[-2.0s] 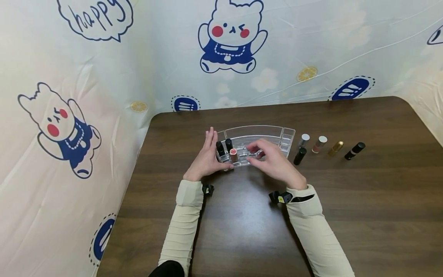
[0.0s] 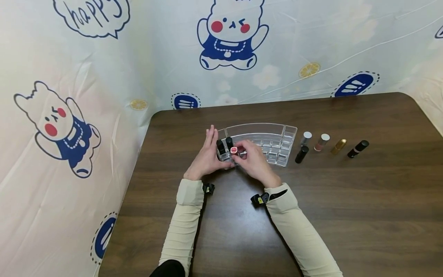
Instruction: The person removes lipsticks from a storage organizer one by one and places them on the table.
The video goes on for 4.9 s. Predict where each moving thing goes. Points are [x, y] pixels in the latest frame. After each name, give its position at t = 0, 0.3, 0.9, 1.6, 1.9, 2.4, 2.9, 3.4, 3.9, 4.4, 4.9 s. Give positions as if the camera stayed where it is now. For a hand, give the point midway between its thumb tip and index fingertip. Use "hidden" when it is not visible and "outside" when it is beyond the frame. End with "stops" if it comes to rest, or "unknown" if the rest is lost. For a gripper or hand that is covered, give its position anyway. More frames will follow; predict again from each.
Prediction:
reddish-brown lipstick with red-and-white end label: [235, 154] [235, 154] [235, 154] [235, 154] [235, 153] [236, 152] [237, 150] [244, 151] [253, 151] [267, 150] [284, 149]
right hand: [227, 152] [226, 152] [226, 153] [226, 153] [227, 152] [227, 150] [229, 149] [236, 149] [245, 148] [260, 146] [277, 145]

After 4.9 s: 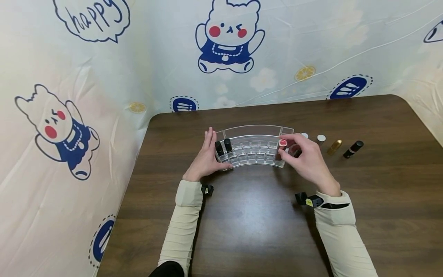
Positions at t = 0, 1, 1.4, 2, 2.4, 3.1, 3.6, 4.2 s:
reddish-brown lipstick with red-and-white end label: [281, 149] [302, 146] [308, 146] [319, 145] [325, 145] [325, 148] [324, 152] [322, 155]
right hand: [275, 146] [296, 143] [303, 142] [313, 142] [319, 142] [320, 145] [319, 149] [317, 153]

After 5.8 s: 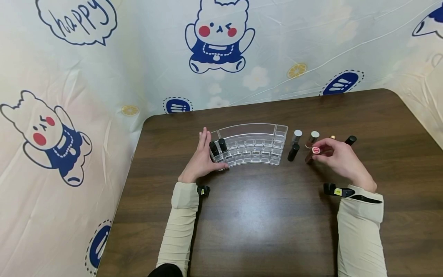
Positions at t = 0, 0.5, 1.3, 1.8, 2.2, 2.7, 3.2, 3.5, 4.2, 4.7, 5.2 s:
right hand: [308, 153] [307, 153] [308, 153] [312, 146] [307, 141] [273, 143] [236, 149] [226, 147] [216, 143] stops

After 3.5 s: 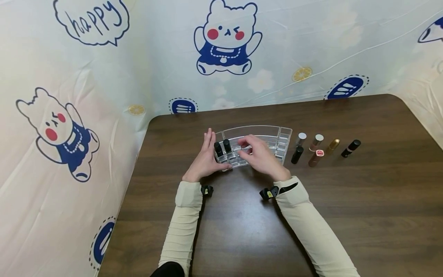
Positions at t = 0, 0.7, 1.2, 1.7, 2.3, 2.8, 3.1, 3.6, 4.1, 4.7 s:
right hand: [231, 148] [221, 144] stops

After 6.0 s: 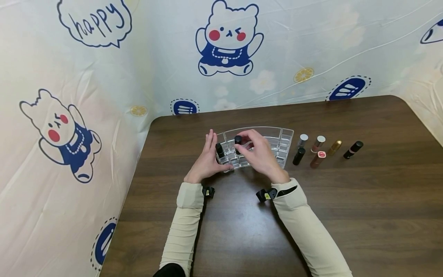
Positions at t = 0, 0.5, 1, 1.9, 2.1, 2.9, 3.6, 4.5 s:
black lipstick: [238, 144] [244, 145] [252, 146] [271, 144] [275, 144] [292, 143] [309, 143] [333, 143]
right hand: [230, 142] [236, 143] [245, 143] [263, 141] [267, 141] [285, 141] [304, 139] [330, 141]

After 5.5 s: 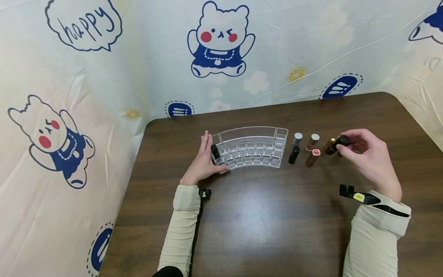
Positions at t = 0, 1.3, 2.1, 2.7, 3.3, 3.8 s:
black lipstick: [338, 145] [338, 151] [337, 154] [335, 155] stops
right hand: [336, 142] [335, 147] [335, 151] [333, 153] stops

